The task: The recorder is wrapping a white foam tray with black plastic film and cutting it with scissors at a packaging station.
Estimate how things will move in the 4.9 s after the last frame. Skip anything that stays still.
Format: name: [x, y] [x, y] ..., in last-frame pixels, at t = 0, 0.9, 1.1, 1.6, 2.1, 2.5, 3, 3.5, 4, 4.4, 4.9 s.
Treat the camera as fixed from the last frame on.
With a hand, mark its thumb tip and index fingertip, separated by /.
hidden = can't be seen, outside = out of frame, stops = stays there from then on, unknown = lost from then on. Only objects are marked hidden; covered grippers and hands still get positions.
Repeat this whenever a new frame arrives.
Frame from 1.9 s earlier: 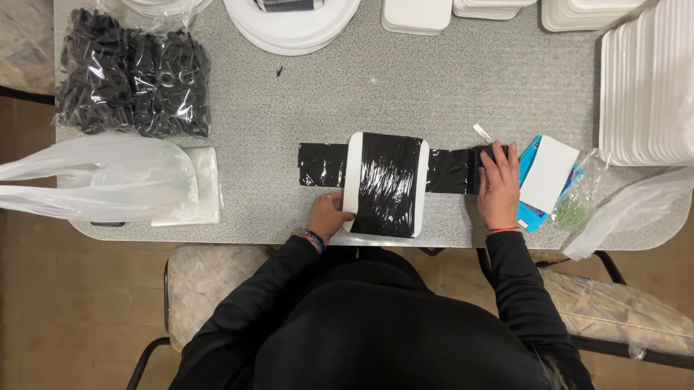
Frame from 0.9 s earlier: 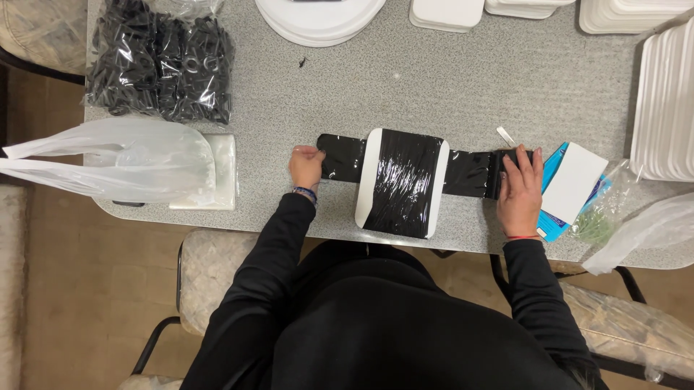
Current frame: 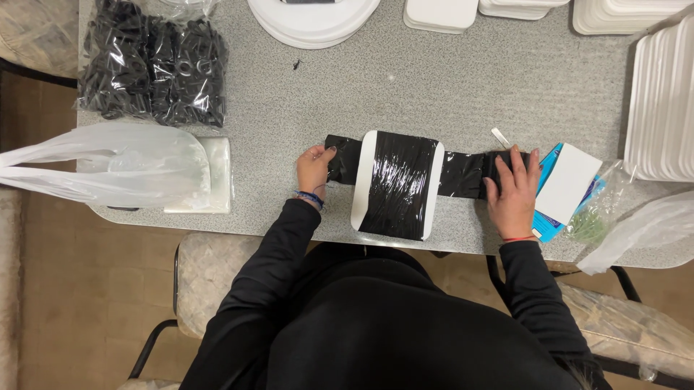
roll of black plastic film: [506, 175] [492, 176] [492, 176] [492, 176] [492, 176] [492, 176] [492, 176] [492, 176] [492, 176] [492, 176] [497, 156]
left hand: [333, 148]/[333, 149] [309, 158]/[309, 162] [306, 157]/[305, 160] [304, 159]/[301, 162] [319, 155]/[318, 155] [364, 158]/[363, 155] [374, 176]/[385, 159] [388, 195]/[363, 155] [399, 197]/[402, 158] [400, 191]/[414, 161] [395, 159]/[413, 116]
right hand: [488, 180]/[497, 160] [413, 173]/[427, 137] [411, 177]/[420, 139] [414, 177]/[414, 147] [413, 174]/[407, 153] [413, 173]/[407, 152] [414, 173]/[407, 151] [413, 172]/[407, 151] [415, 171]/[408, 150] [457, 152]/[462, 128] [465, 164]/[530, 138]

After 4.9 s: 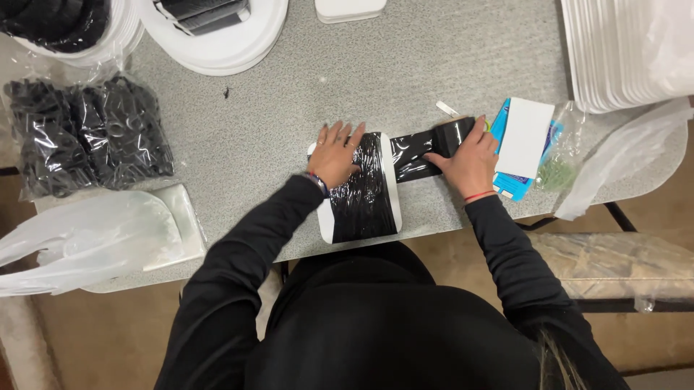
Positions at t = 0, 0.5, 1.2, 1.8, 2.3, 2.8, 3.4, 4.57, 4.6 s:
white foam tray stack wrapped in black film: [356, 187] [357, 185] [369, 165] [393, 146] [406, 149] [389, 149] [386, 132] [370, 122] [370, 120]
roll of black plastic film: [458, 142] [469, 135] [488, 137] [409, 212] [379, 227] [375, 227] [372, 210] [367, 197] [367, 197]
left hand: [358, 168]/[362, 123] [351, 170]/[352, 131] [351, 141]/[344, 118] [356, 135]/[338, 112] [348, 139]/[345, 134] [343, 143]/[338, 137] [338, 130]/[338, 126] stops
right hand: [428, 157]/[485, 118] [453, 143]/[484, 110] [508, 154]/[474, 104] [420, 249]/[390, 178] [388, 262]/[361, 202] [390, 256]/[363, 199] [383, 237]/[361, 187] [367, 225]/[364, 187] [367, 227]/[367, 187]

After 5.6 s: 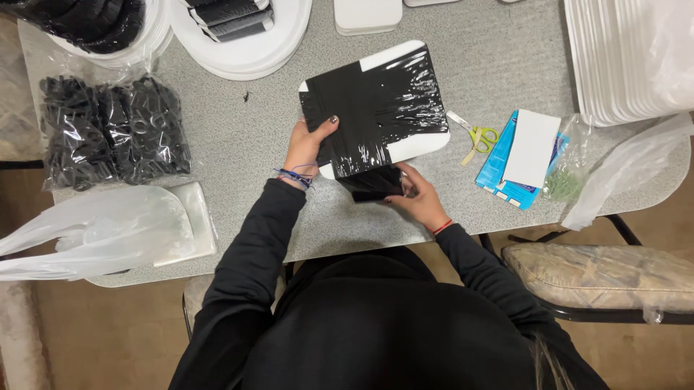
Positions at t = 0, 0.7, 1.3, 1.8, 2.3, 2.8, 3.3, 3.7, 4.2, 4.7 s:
white foam tray stack wrapped in black film: [375, 109] [384, 127] [377, 175] [388, 186] [385, 183] [386, 177] [376, 169] [365, 157] [358, 140] [348, 124]
roll of black plastic film: [376, 181] hidden hidden [404, 113] [413, 94] [420, 78] [416, 84] [410, 127] [393, 180] [394, 193]
left hand: [335, 120]/[333, 109] [333, 132]/[343, 129] [333, 165]/[335, 152] [345, 177]/[340, 152] [346, 179]/[336, 149] [347, 181]/[329, 153] [341, 173]/[318, 152] [334, 163]/[309, 142] [323, 149]/[300, 133] [316, 139]/[292, 128]
right hand: [388, 202]/[395, 163] [416, 173]/[416, 158] [433, 160]/[420, 160] [429, 126]/[428, 102] [448, 96]/[446, 71] [458, 76]/[454, 51] [460, 80]/[457, 51] [457, 132]/[456, 100] [434, 189]/[431, 158] [427, 180]/[426, 142]

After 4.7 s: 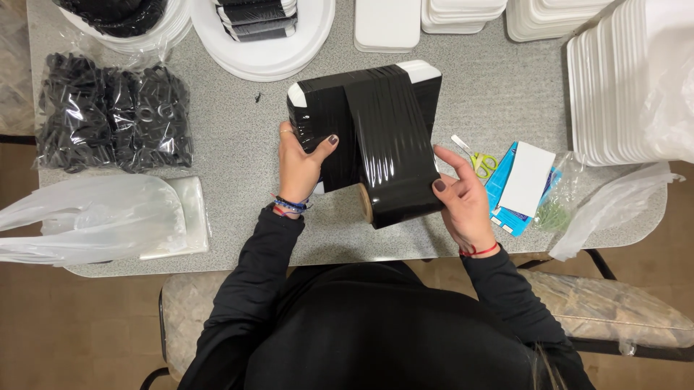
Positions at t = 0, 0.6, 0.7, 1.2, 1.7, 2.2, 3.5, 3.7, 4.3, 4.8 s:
white foam tray stack wrapped in black film: [364, 127] [348, 104] [345, 100] [343, 91] [351, 95] [358, 103] [386, 193] [385, 190] [384, 185] [382, 185]
roll of black plastic film: [402, 196] [402, 211] [402, 211] [404, 212] [406, 206] [404, 201] [423, 130] [426, 122] [435, 103] [445, 90]
left hand: [333, 138]/[309, 125] [316, 121]/[292, 108] [312, 118]/[289, 104] [304, 113]/[284, 97] [304, 117]/[294, 99] [303, 125]/[303, 106] [336, 181]/[335, 159] [336, 183]/[335, 155] [340, 183]/[334, 150] [339, 183]/[331, 149]
right hand: [437, 185]/[437, 151] [431, 207]/[427, 168] [426, 217]/[425, 170] [426, 218]/[423, 175] [426, 212]/[422, 169] [426, 218]/[420, 170] [448, 157]/[443, 136] [452, 143]/[452, 116] [471, 105]/[469, 75] [479, 98]/[483, 53]

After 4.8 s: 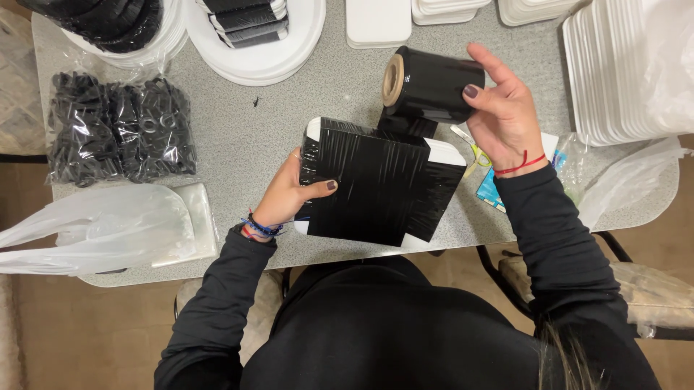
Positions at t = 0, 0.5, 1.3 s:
white foam tray stack wrapped in black film: [377, 184] [371, 181] [354, 165]
roll of black plastic film: [434, 87] [436, 82] [413, 147]
left hand: [334, 184]/[325, 152] [329, 183]/[321, 155] [319, 166]/[305, 147]
right hand: [468, 92]/[470, 47] [479, 92]/[482, 41] [455, 173]/[462, 114]

